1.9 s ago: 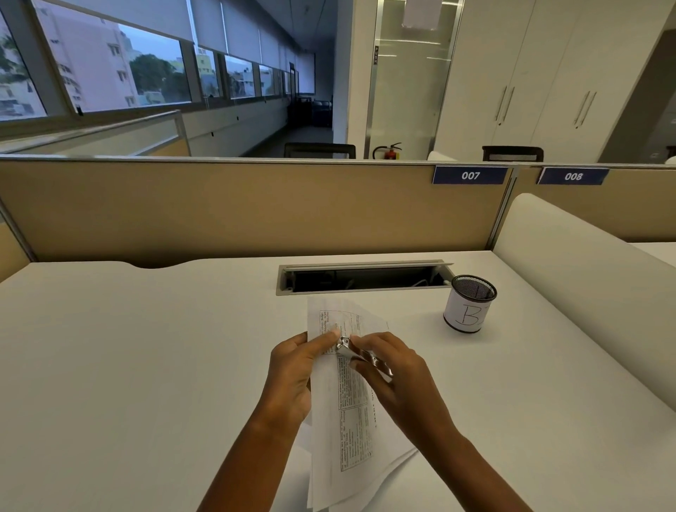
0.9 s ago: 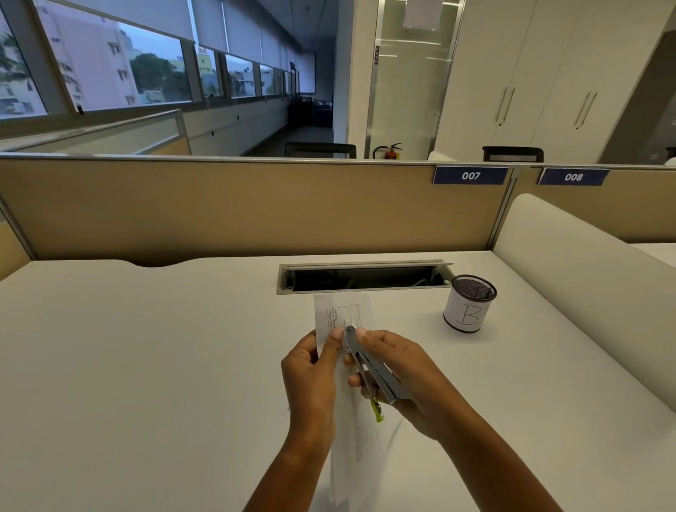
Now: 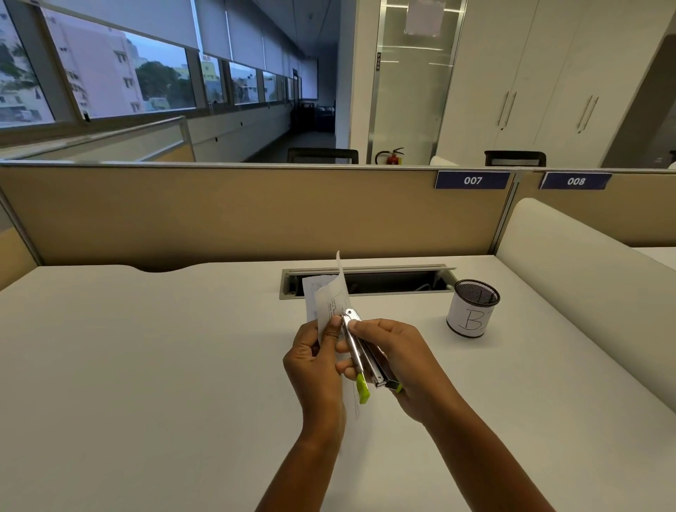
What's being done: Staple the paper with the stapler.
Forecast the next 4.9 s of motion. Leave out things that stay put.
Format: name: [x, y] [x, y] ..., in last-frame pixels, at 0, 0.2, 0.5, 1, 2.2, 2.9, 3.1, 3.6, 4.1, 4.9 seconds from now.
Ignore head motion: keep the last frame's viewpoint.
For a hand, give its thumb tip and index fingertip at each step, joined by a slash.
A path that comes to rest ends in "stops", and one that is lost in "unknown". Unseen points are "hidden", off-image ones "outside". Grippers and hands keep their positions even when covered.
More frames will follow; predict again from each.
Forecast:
stack of printed paper sheets: [342, 354] [344, 356] [343, 362] [329, 312] [346, 341] [341, 378] [274, 360] [268, 372] [268, 393] [261, 401]
grey and green stapler: [367, 357] [367, 356] [366, 355] [363, 350] [368, 338] [378, 344] [379, 347] [379, 351] [378, 352] [370, 352]
left hand: [335, 319]/[337, 318] [334, 321]/[336, 320] [334, 323]/[338, 326] [332, 322]/[336, 319] [332, 299]/[330, 297] [337, 322]/[325, 325] [338, 319]/[324, 313] [341, 319]/[332, 311] [349, 324]/[332, 310] [340, 321]/[327, 309]
right hand: [348, 321]/[339, 334] [348, 319]/[338, 333] [348, 317]/[335, 330] [352, 313]/[339, 326] [333, 351]/[353, 311] [347, 314]/[358, 314] [345, 319]/[356, 316] [345, 321]/[359, 319] [351, 314]/[353, 330] [348, 309]/[340, 330]

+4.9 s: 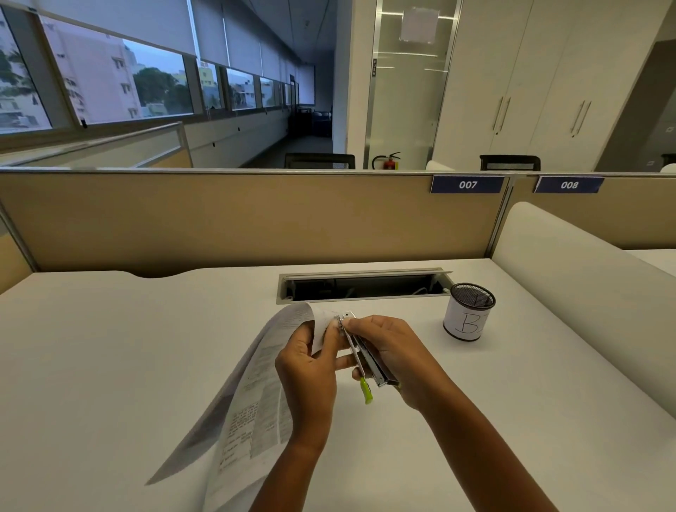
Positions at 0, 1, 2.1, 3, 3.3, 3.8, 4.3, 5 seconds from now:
stack of printed paper sheets: [257, 406] [253, 385] [252, 384] [286, 367] [287, 361] [303, 338] [299, 333] [295, 332]
grey and green stapler: [365, 356] [364, 356] [365, 368] [375, 361] [378, 371] [381, 371] [384, 369] [375, 368]
left hand: [336, 326]/[323, 313] [333, 325]/[321, 314] [338, 334]/[326, 323] [340, 330]/[324, 324] [343, 335]/[333, 332] [347, 336]/[338, 328] [344, 333]/[337, 333] [341, 333]/[331, 324]
right hand: [344, 313]/[335, 334] [338, 316]/[340, 337] [342, 322]/[341, 352] [347, 333]/[350, 345] [349, 335]/[352, 345] [349, 336]/[349, 351] [349, 337]/[345, 346] [347, 328]/[341, 345]

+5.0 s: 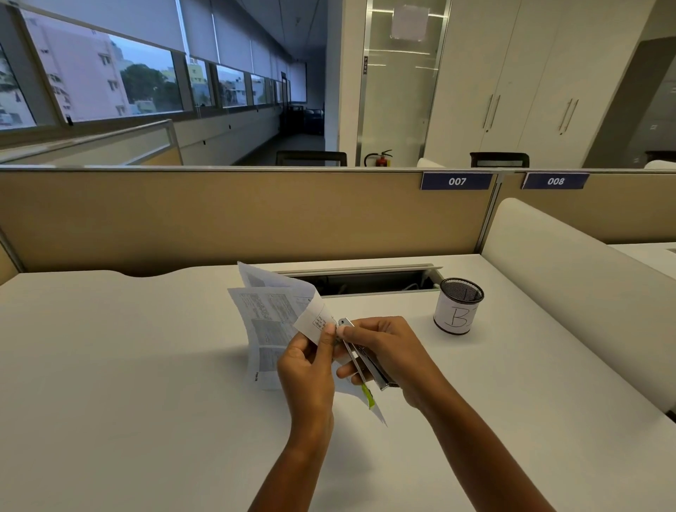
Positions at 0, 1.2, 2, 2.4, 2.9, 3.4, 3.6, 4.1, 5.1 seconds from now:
stack of printed paper sheets: [285, 327] [255, 357] [291, 327] [265, 349] [261, 355] [309, 332] [298, 330] [281, 340] [338, 395]
grey and green stapler: [363, 360] [357, 365] [357, 365] [359, 363] [359, 364] [364, 364] [361, 366] [363, 367] [362, 346]
left hand: [331, 327]/[321, 319] [327, 333]/[320, 328] [330, 334]/[323, 324] [331, 330]/[326, 324] [326, 330]/[326, 329] [332, 335]/[325, 328] [330, 336]/[324, 329] [331, 337]/[326, 333] [330, 331]/[330, 328]

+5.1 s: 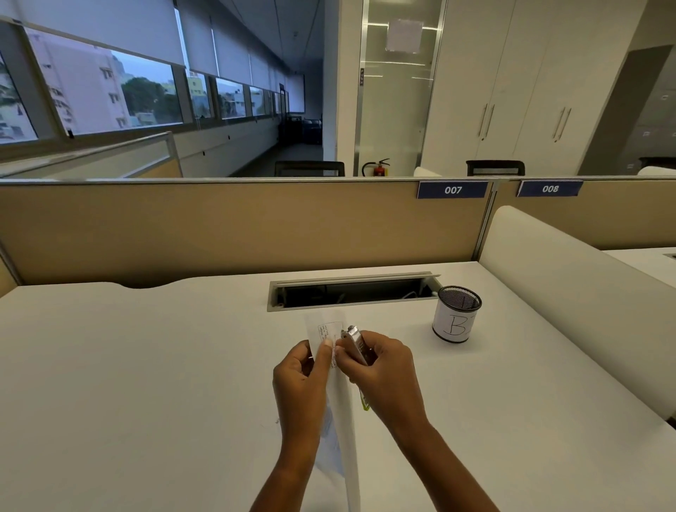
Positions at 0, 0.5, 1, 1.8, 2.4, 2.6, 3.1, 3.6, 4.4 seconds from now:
grey and green stapler: [359, 357] [363, 355] [366, 350] [367, 375] [365, 354] [364, 356] [359, 356] [355, 360] [363, 353]
left hand: [327, 341]/[327, 339] [339, 342]/[331, 328] [328, 335]/[338, 335] [345, 343]/[349, 342] [337, 335]/[341, 340] [336, 335]/[340, 340] [331, 333]/[336, 341] [332, 338]/[335, 342] [335, 338]/[336, 344]
right hand: [330, 344]/[337, 352] [338, 332]/[345, 346] [335, 333]/[347, 337] [354, 335]/[349, 341] [343, 352]/[350, 339] [341, 355]/[346, 338] [335, 358]/[334, 332] [352, 395]/[348, 365] [355, 383]/[344, 356]

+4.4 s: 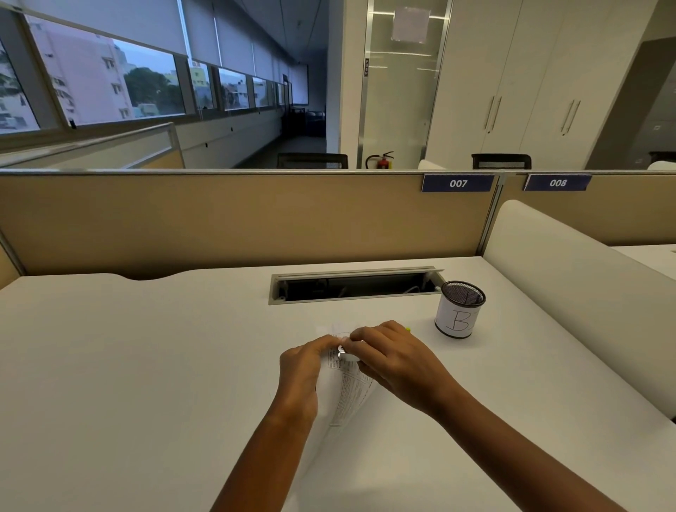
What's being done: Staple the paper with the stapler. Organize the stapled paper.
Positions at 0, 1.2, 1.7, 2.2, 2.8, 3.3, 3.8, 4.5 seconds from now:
stack of printed paper sheets: [338, 399] [336, 387] [338, 381] [360, 365] [357, 385] [349, 391] [361, 391] [339, 373]
grey and green stapler: [364, 348] [430, 398] [437, 406] [447, 416] stops
left hand: [337, 333]/[338, 339] [333, 334]/[337, 343] [331, 325]/[335, 332] [353, 278]/[351, 282] [338, 278]/[344, 280] [336, 280]/[343, 286] [343, 272]/[350, 287] [349, 283]/[337, 283]
right hand: [356, 378]/[345, 351] [428, 394]/[436, 409] [402, 364]/[407, 347] [374, 316]/[355, 291] [368, 267]/[367, 229] [348, 288]/[353, 287] [343, 286]/[358, 281] [335, 270]/[348, 284]

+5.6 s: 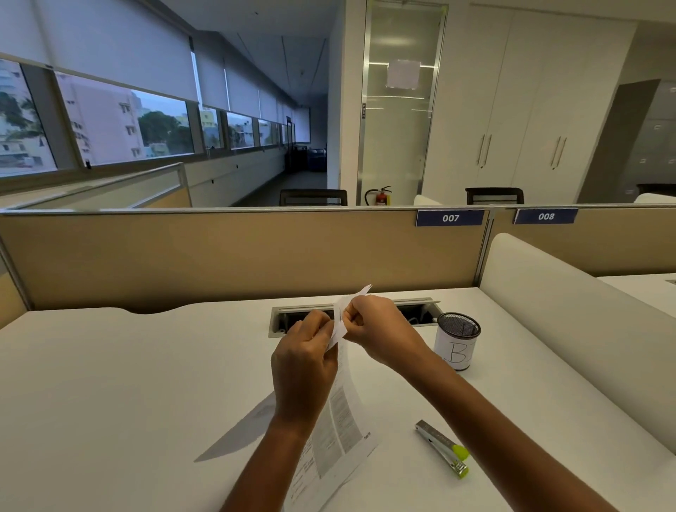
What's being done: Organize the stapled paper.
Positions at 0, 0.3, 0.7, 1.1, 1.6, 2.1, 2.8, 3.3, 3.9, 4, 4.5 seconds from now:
stack of printed paper sheets: [333, 417] [334, 417] [347, 416] [337, 418] [343, 415] [340, 424] [334, 395] [333, 375] [332, 368] [330, 375] [340, 350]
left hand: [348, 347]/[334, 328] [343, 332]/[329, 321] [342, 326]/[331, 320] [339, 348]/[327, 331] [340, 332]/[330, 319] [339, 336]/[330, 326] [285, 323]/[286, 333] [290, 318]/[292, 327] [271, 309]/[280, 312] [266, 309]/[277, 313] [305, 358]/[295, 347]
right hand: [343, 320]/[350, 331] [337, 314]/[338, 327] [332, 312]/[332, 321] [329, 321]/[343, 340] [334, 317]/[332, 332] [332, 329]/[337, 344] [434, 341]/[429, 346] [464, 326]/[465, 328] [370, 346]/[370, 329] [371, 348]/[372, 334] [391, 339]/[390, 331]

